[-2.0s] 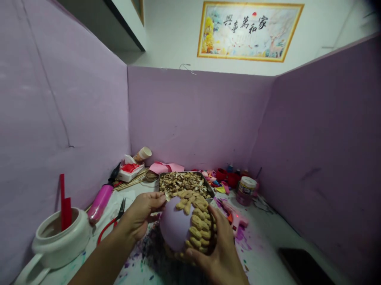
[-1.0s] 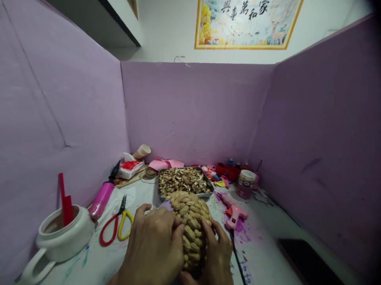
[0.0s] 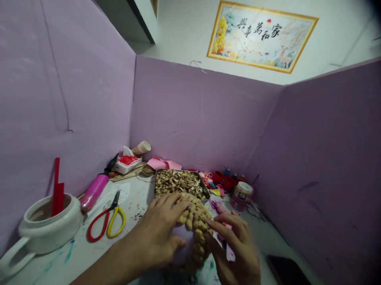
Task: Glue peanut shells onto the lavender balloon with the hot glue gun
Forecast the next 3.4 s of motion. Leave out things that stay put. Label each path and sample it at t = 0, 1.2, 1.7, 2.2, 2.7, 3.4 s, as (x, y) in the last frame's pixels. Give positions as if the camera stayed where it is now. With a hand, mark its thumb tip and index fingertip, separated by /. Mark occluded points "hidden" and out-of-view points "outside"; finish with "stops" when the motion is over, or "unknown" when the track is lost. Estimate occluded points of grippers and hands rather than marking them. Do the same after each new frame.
lavender balloon covered with peanut shells: (186, 230) (187, 230) (188, 231) (186, 228) (166, 219) (162, 220)
left hand: (179, 241)/(193, 204) (179, 240)/(193, 205) (179, 240)/(194, 206) (172, 226)/(175, 189) (158, 198)/(162, 177) (155, 196)/(159, 189)
right hand: (211, 234)/(207, 223) (206, 222)/(208, 210) (201, 214)/(204, 204) (204, 219)/(204, 203) (195, 207)/(189, 198) (189, 217)/(181, 210)

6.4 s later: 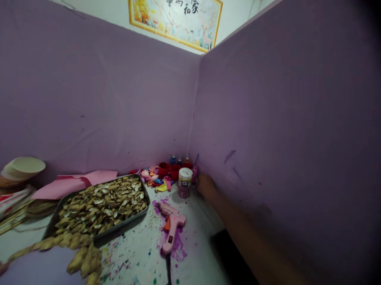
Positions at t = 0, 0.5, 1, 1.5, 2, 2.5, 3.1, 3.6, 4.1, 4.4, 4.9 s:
white marker with blue tip: hidden (208, 186) outside outside outside (169, 234) outside outside outside outside outside
small white marker cap: hidden (200, 179) outside hidden hidden hidden outside outside outside outside outside
right hand: (194, 184)/(195, 180) (204, 186)/(206, 183) outside unknown

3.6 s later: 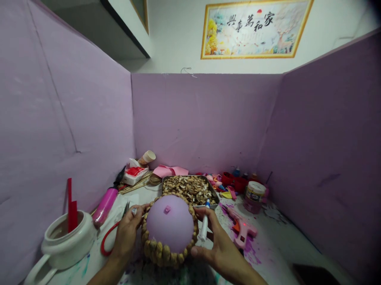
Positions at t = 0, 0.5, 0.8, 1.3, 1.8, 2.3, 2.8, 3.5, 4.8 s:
lavender balloon covered with peanut shells: (170, 230) (173, 236) (174, 238) (174, 235) (178, 231) (184, 223) (183, 223) (184, 223) (186, 218)
white marker with blue tip: (205, 224) (220, 228) (220, 232) (219, 235) (250, 207) (242, 186) (227, 191) (211, 200) (206, 197)
small white marker cap: (134, 211) (140, 215) (139, 215) (141, 215) (146, 211) (162, 194) (162, 195) (159, 193) (189, 202)
left hand: (143, 206)/(147, 206) (147, 209)/(152, 208) (148, 208)/(153, 208) (149, 210)/(154, 206) (155, 208)/(159, 204) (171, 196)/(171, 196) (170, 197)/(171, 195) (166, 192)/(165, 197) (176, 213)/(180, 195)
right hand: (192, 250)/(196, 215) (210, 239)/(208, 228) (211, 244)/(208, 233) (215, 251)/(207, 236) (246, 201)/(231, 200) (237, 179)/(231, 190) (223, 185)/(221, 196) (208, 221)/(201, 198) (192, 202)/(197, 197)

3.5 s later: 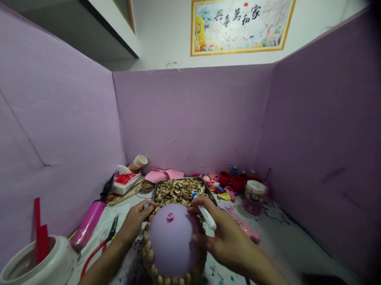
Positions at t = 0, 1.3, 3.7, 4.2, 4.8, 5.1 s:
lavender balloon covered with peanut shells: (174, 242) (174, 239) hidden (184, 233) stops
white marker with blue tip: (204, 211) (198, 209) (205, 199) stops
small white marker cap: (146, 206) (178, 217) hidden (181, 215) stops
left hand: (155, 204)/(155, 209) (163, 232)/(168, 209) unknown
right hand: (202, 238)/(192, 211) (181, 217)/(187, 210) (201, 197)/(196, 203) (201, 197)/(198, 206) stops

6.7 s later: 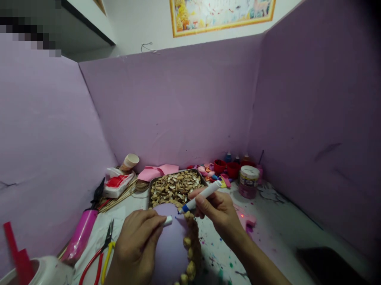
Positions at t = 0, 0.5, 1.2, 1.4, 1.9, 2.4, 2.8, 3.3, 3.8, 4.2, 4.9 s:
lavender balloon covered with peanut shells: (171, 244) (171, 243) (170, 244) (170, 244) (167, 248) (160, 250) (153, 244) (156, 255) (156, 254) (157, 254) (163, 254)
white marker with blue tip: (201, 197) (196, 201) (199, 199) (195, 202) (191, 209) (195, 221) (182, 251) (199, 213) (193, 220) (186, 229) (174, 233)
small white marker cap: (167, 220) (167, 221) (167, 220) (167, 221) (165, 222) (172, 215) (156, 242) (140, 229) (146, 231) (153, 230) (161, 226)
left hand: (159, 229)/(166, 220) (160, 229)/(167, 220) (158, 229)/(167, 220) (159, 229)/(167, 221) (159, 226)/(166, 219) (149, 228)/(152, 221) (157, 248)/(159, 263) (133, 235)/(141, 236) (142, 234)/(148, 236) (148, 233)/(154, 237) (163, 250)/(174, 232)
right hand: (195, 196)/(191, 199) (190, 198)/(186, 203) (188, 201)/(187, 193) (184, 204)/(183, 197) (176, 232)/(176, 204) (179, 221)/(179, 212) (172, 258)/(162, 266) (181, 217)/(185, 202) (177, 222)/(181, 208) (172, 229)/(171, 214) (169, 234)/(163, 220)

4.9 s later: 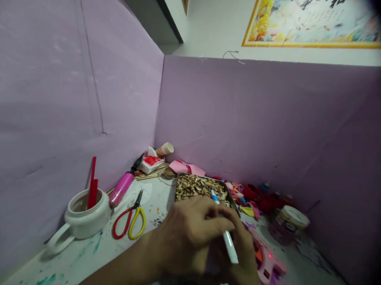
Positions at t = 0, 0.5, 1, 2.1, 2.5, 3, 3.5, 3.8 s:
white marker with blue tip: (225, 230) (195, 179) (183, 196) (185, 195) (189, 197) (191, 200) (189, 198) (192, 201)
small white marker cap: (203, 216) (208, 216) (210, 219) stops
left hand: (216, 237)/(230, 229) (194, 207)/(211, 204) (201, 217)/(201, 225) (189, 183)/(187, 185) (194, 187)/(191, 188) (196, 190)/(193, 191) (195, 190)/(193, 191) (198, 192)/(194, 194)
right hand: (214, 227)/(212, 213) (215, 218)/(222, 195) (215, 221)/(217, 198) (216, 219)/(219, 201) stops

